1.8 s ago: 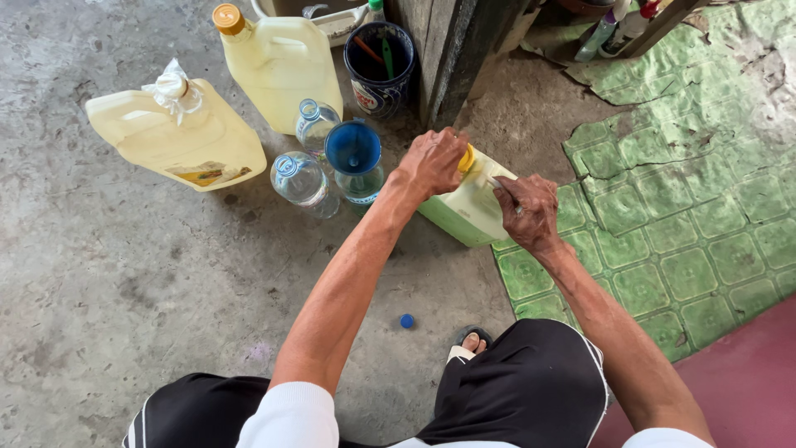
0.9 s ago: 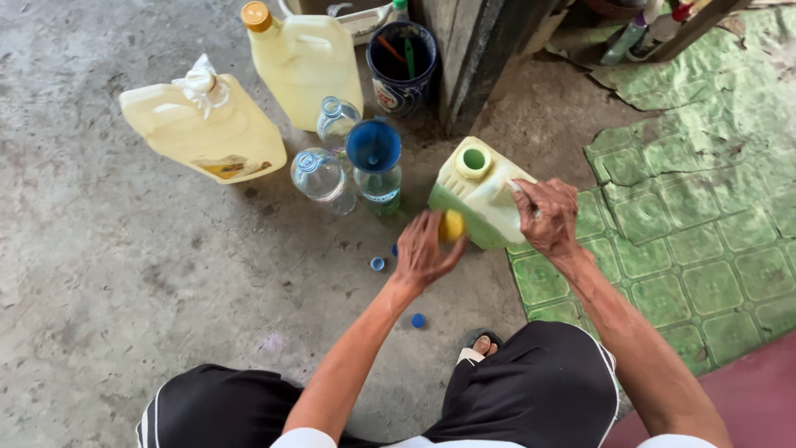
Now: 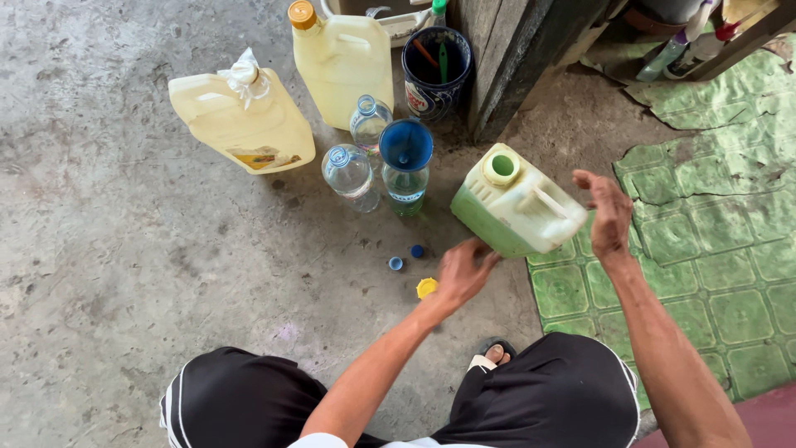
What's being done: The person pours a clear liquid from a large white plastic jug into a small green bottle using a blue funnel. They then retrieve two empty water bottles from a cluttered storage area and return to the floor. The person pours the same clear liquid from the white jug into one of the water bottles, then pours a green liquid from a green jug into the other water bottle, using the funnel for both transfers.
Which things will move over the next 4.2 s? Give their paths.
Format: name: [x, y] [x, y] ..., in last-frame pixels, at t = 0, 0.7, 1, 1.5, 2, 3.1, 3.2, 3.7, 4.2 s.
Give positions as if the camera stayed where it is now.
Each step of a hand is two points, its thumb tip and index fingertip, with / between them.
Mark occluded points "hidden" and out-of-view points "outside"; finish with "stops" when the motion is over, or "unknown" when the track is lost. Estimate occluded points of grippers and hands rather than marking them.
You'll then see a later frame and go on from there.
white plastic jug with green liquid: [515, 204] [512, 203] [512, 202] [506, 195] [514, 203] [490, 207] [491, 207] stops
left hand: [497, 255]/[486, 246] [552, 199]/[559, 211] [545, 204]/[553, 217] [537, 197]/[540, 214] [544, 218]/[543, 241] [462, 206]/[466, 235] [461, 205]/[466, 236] [458, 206]/[464, 235] [451, 206]/[461, 234]
right hand: [597, 182]/[579, 176] [583, 197]/[550, 210] [572, 205]/[547, 211] [533, 226]/[525, 214] [522, 222]/[504, 208] [539, 195]/[508, 191] [540, 194]/[510, 191] [545, 195]/[512, 195] [552, 191]/[518, 195]

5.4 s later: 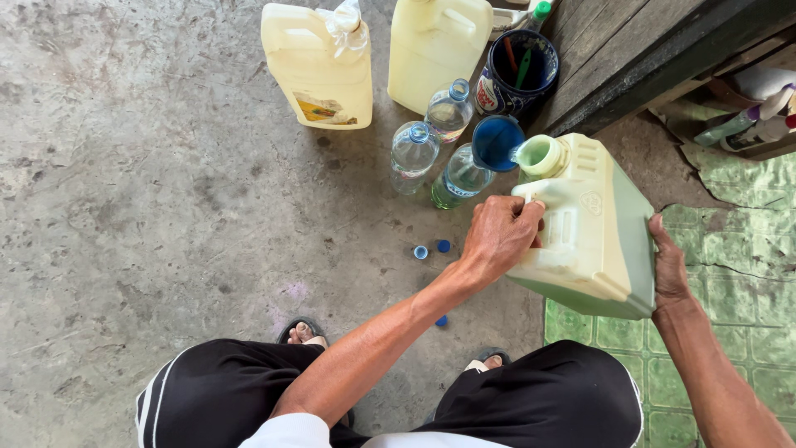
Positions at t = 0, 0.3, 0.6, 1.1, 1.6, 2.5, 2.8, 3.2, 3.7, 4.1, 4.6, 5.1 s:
white plastic jug with green liquid: [582, 228] [585, 228] [587, 228] [590, 229] [592, 230] [598, 231] [600, 228] [603, 227] [603, 227] [603, 226] [606, 224] [608, 223]
right hand: [656, 216]/[618, 219] [658, 217]/[622, 219] [663, 217]/[626, 220] [667, 217]/[628, 222] [673, 217]/[635, 223] [679, 218]/[645, 221] [681, 215]/[647, 220] [684, 214]/[649, 220] [685, 214]/[649, 219] [685, 211]/[652, 217] [692, 209]/[657, 216] [695, 206]/[659, 213]

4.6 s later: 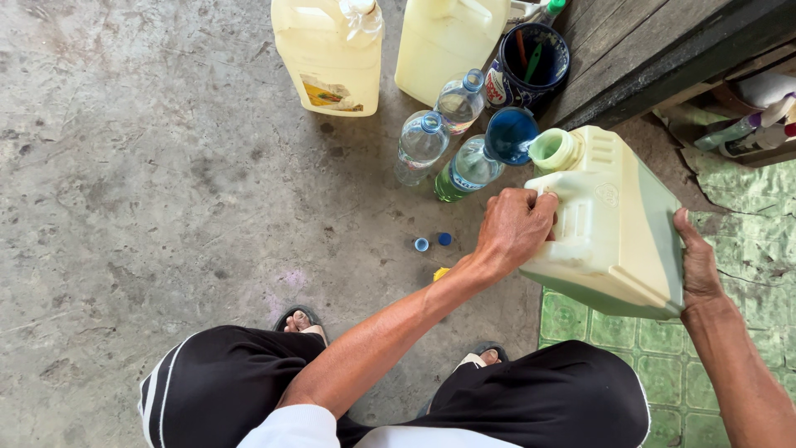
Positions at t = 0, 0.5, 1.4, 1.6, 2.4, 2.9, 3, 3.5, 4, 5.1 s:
white plastic jug with green liquid: [601, 223] [603, 222] [609, 222] [610, 222] [613, 222] [615, 223] [615, 223] [615, 223] [617, 220] [623, 221]
left hand: [549, 199]/[550, 228] [551, 198]/[551, 228] [555, 198]/[557, 228] [555, 198]/[557, 228] [556, 197]/[558, 226] [558, 198]/[559, 225] [558, 198]/[560, 225] stops
right hand: [681, 213]/[644, 218] [684, 210]/[647, 214] [691, 207]/[655, 213] [692, 207]/[655, 214] [696, 208]/[663, 216] [700, 207]/[665, 214] [700, 207]/[664, 214] [699, 210]/[663, 215] [702, 206]/[665, 212] [708, 208]/[671, 214]

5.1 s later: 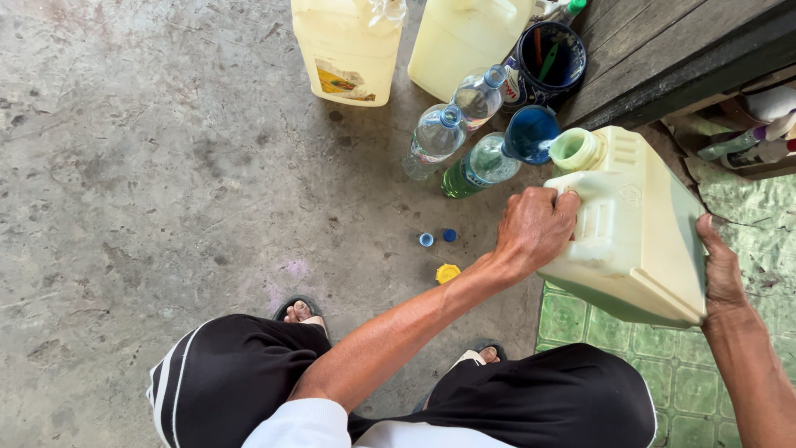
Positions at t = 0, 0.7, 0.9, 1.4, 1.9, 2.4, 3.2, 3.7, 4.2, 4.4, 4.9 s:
white plastic jug with green liquid: [622, 227] [620, 227] [620, 227] [621, 227] [623, 227] [622, 228] [621, 226] [622, 226] [619, 226] [613, 226] [594, 226]
right hand: [703, 217]/[665, 221] [701, 218]/[666, 222] [700, 219]/[665, 223] [703, 217]/[666, 220] [703, 217]/[666, 221] [704, 218]/[666, 221] [701, 217]/[666, 219] [699, 216]/[664, 219] [697, 217]/[658, 220] [684, 218]/[645, 223] [647, 223]/[603, 215]

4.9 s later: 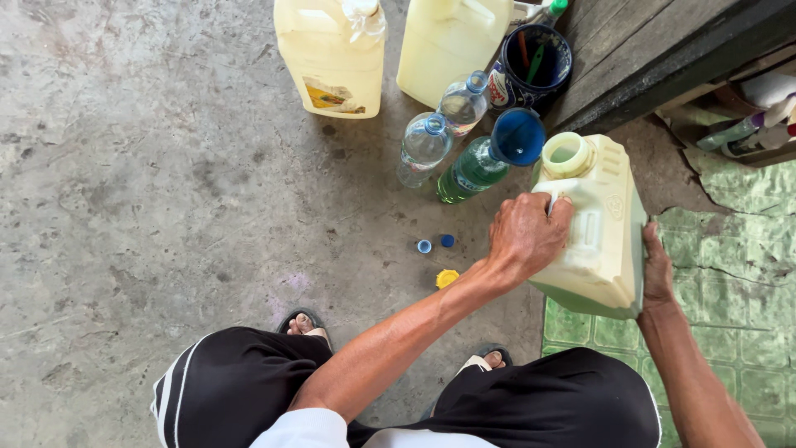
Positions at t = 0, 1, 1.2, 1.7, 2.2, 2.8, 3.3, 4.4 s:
white plastic jug with green liquid: [590, 227] [565, 200] [570, 203] [594, 226] stops
blue funnel: [517, 137] [517, 137] [517, 137] [517, 137] [517, 137] [563, 143] [502, 168] [487, 209]
plastic bottle with green liquid: [471, 173] [471, 173] [471, 173] [471, 173] [471, 173] [471, 173] [471, 173] [509, 184]
dark blue bottle cap: [446, 240] [446, 240] [446, 240] hidden hidden [598, 142] [554, 157] [535, 163]
left hand: [565, 202]/[555, 224] [598, 211]/[574, 221] [588, 213]/[568, 226] [587, 216]/[567, 212] [552, 161]/[559, 68] [535, 175]/[562, 96] [476, 198]/[498, 159] [463, 230]/[504, 180]
right hand: [654, 223]/[610, 217] [582, 207]/[550, 197] [594, 232]/[567, 227] [502, 288]/[502, 279] [446, 255]/[437, 234] [566, 158]/[568, 132] [532, 168]/[523, 141] [505, 168]/[523, 148]

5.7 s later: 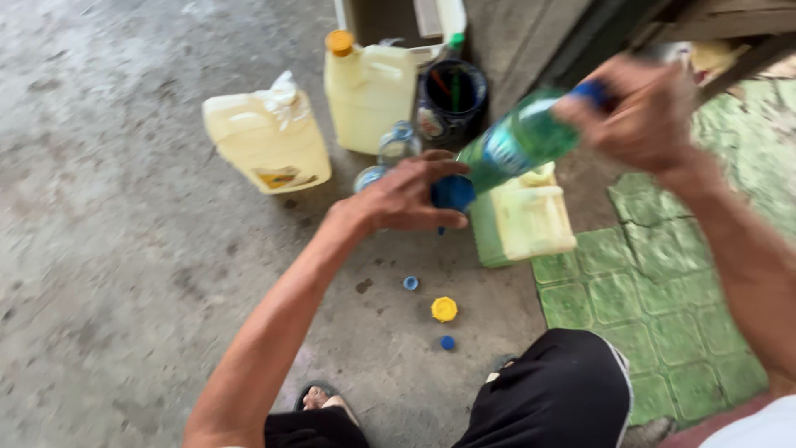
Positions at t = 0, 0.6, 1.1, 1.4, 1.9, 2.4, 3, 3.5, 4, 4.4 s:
blue funnel: [451, 194] [487, 127] [382, 115] [379, 116] [376, 125] [452, 157] [459, 179] [472, 172] stops
plastic bottle with green liquid: [520, 139] [657, 142] [607, 171] [613, 160] stops
dark blue bottle cap: [590, 95] [717, 102] [663, 136] [665, 135] stops
empty clear water bottle: [399, 146] [399, 146] [399, 146] [399, 146] [385, 172] [439, 201] [449, 213] [450, 209] [448, 208] [471, 203]
left hand: [459, 227]/[467, 166] [471, 169]/[467, 94] [406, 140]/[373, 78] [404, 140]/[372, 78] [407, 148]/[378, 86] [463, 191]/[459, 117] [456, 228]/[453, 141] [445, 216]/[427, 169] [446, 215]/[428, 159] [514, 201]/[478, 187]
right hand: [563, 108]/[593, 99] [698, 114]/[712, 110] [645, 142]/[670, 144] [617, 125]/[639, 102] [398, 166]/[398, 145] [452, 190]/[456, 172] [442, 205]/[456, 186] [449, 204]/[460, 188] [457, 208]/[466, 190] [542, 164]/[546, 150]

